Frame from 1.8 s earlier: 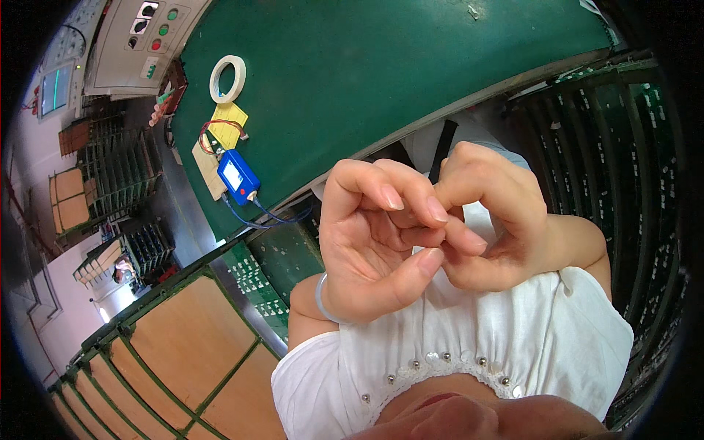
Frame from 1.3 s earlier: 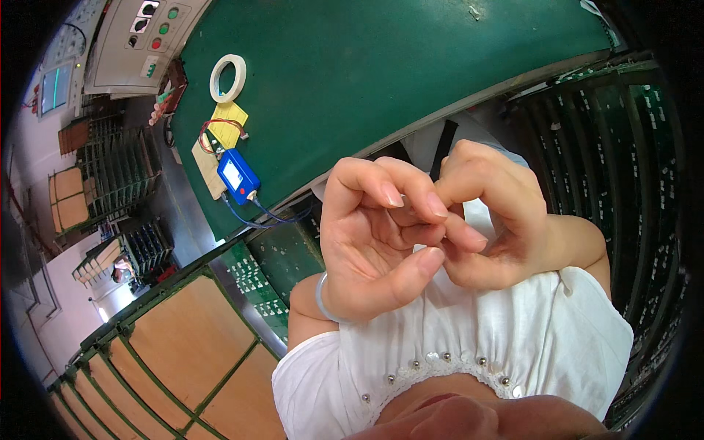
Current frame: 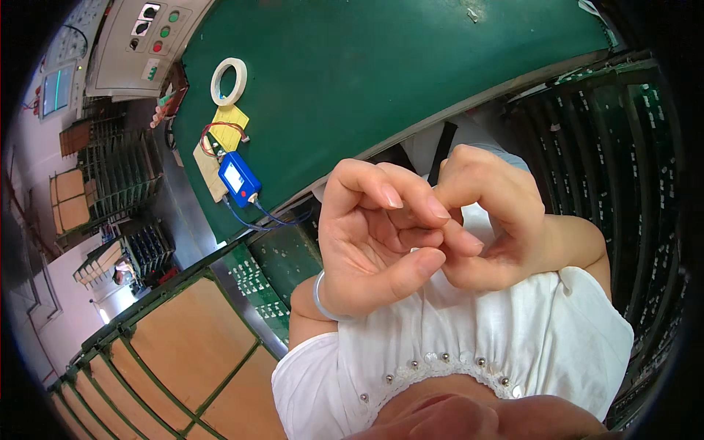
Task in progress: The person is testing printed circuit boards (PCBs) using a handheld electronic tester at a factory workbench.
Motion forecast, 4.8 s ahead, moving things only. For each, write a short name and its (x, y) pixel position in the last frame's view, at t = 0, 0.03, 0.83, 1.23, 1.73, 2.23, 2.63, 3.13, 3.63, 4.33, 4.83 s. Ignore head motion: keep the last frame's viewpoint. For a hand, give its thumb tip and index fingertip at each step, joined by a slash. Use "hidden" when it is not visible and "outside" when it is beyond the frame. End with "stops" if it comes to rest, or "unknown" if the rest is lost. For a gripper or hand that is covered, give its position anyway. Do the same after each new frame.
left hand: (431, 262)/(383, 202) (431, 262)/(382, 203) (429, 255)/(387, 192) (423, 268)/(370, 194) (417, 264)/(368, 188) (408, 248)/(378, 162) (405, 247)/(387, 162) (406, 248)/(388, 163) (401, 251)/(390, 168) (410, 242)/(384, 171) (419, 240)/(384, 218)
right hand: (439, 243)/(432, 209) (439, 243)/(432, 209) (444, 237)/(432, 199) (436, 240)/(426, 207) (441, 243)/(429, 206) (438, 234)/(434, 191) (437, 231)/(439, 191) (439, 231)/(444, 195) (436, 233)/(444, 192) (440, 227)/(444, 189) (465, 209)/(476, 182)

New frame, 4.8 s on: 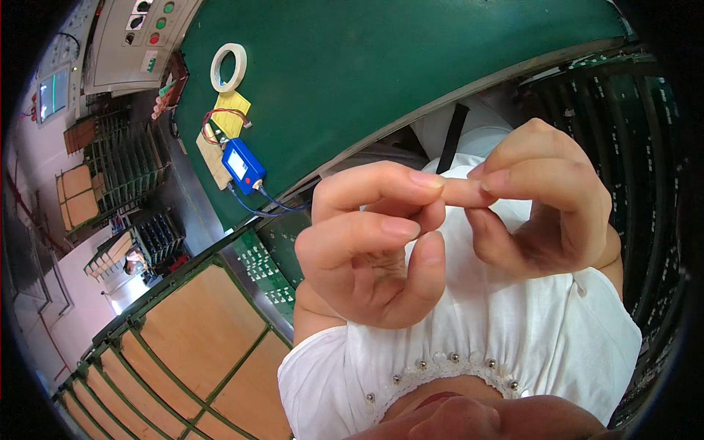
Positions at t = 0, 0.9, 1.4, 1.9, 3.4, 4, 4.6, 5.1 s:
left hand: (428, 235)/(387, 216) (421, 214)/(394, 202) (417, 203)/(401, 130) (468, 234)/(498, 160) (514, 242)/(547, 224) (514, 250)/(550, 219) (520, 240)/(539, 234) (510, 240)/(550, 224)
right hand: (479, 200)/(494, 173) (463, 214)/(477, 201) (502, 176)/(512, 165) (465, 135)/(460, 124) (537, 233)/(544, 229) (534, 238)/(542, 232) (541, 229)/(542, 219) unknown

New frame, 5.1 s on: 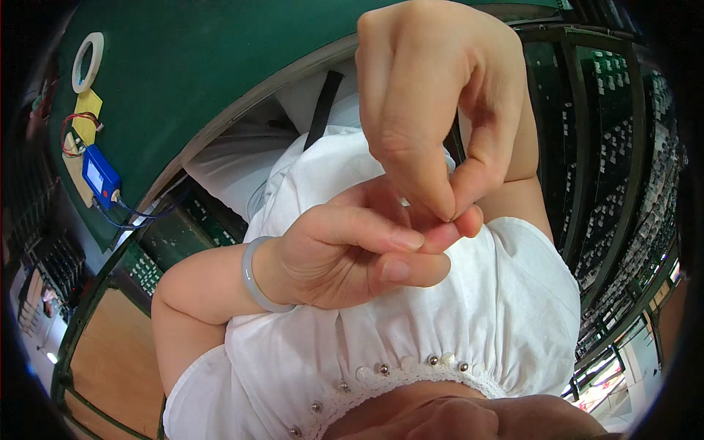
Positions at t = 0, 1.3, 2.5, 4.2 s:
left hand: (404, 241)/(465, 214) (410, 241)/(454, 200) (425, 237)/(457, 206) (427, 236)/(460, 207)

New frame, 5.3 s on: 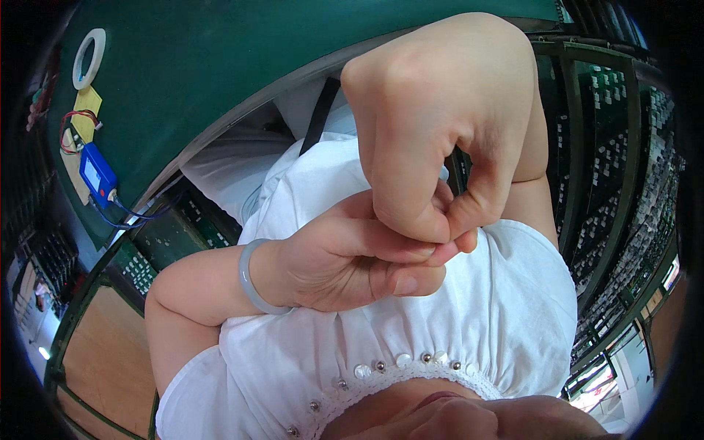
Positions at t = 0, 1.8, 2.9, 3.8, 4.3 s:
right hand: (445, 238)/(466, 224) (444, 241)/(462, 227) (445, 247)/(457, 226) (453, 153)/(459, 151) (423, 87)/(424, 81)

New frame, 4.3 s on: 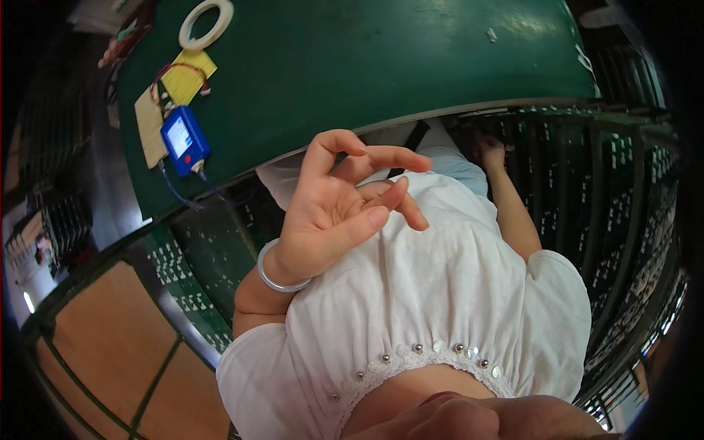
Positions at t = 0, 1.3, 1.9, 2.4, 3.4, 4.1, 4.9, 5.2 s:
green circuit board: hidden (295, 376) (295, 376) (301, 370) (305, 376) (295, 369) (243, 379) (131, 298)
green circuit board: hidden (277, 358) (277, 358) (283, 349) (289, 356) (279, 347) (245, 348) (172, 263)
left hand: (385, 212)/(363, 140) (239, 237)/(239, 232) (306, 355)/(308, 352) (314, 360)/(318, 350) (309, 351)/(304, 349) (299, 363)/(297, 357) (259, 378)/(258, 370) (185, 328)/(180, 313)
right hand: (474, 142)/(475, 137) (429, 104)/(429, 99) (410, 110)/(410, 106) (415, 123)/(415, 118) (452, 120)/(452, 120) (459, 132)/(457, 134) (466, 132)/(465, 137) (464, 159)/(464, 160)

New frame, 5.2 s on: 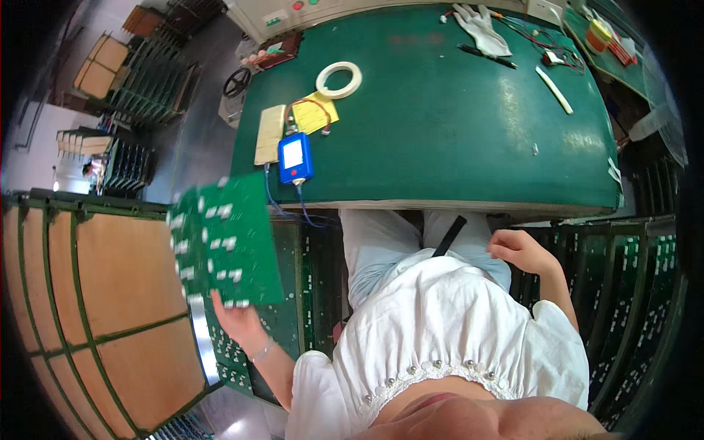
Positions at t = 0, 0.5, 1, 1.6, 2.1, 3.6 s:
green circuit board: (190, 242) (388, 110) (403, 117) stops
green circuit board: (240, 240) (461, 145) (483, 133) (482, 115) (438, 95) (438, 95)
blue handheld tester: (295, 157) (295, 157) (295, 157) (295, 157) (295, 157) (328, 134)
red and black test cable: (307, 100) (307, 100) (307, 100) (307, 100) (307, 100) (354, 57)
left hand: (217, 293)/(218, 282) (383, 155)/(393, 146) (434, 189)/(427, 161) (433, 215)/(442, 184) (379, 225)/(379, 206) (338, 161)/(305, 142)
right hand: (494, 250)/(495, 252) (487, 170)/(484, 147) (514, 136)/(506, 117) (520, 121)/(514, 107) (344, 119)/(347, 104) (390, 53)/(392, 46)

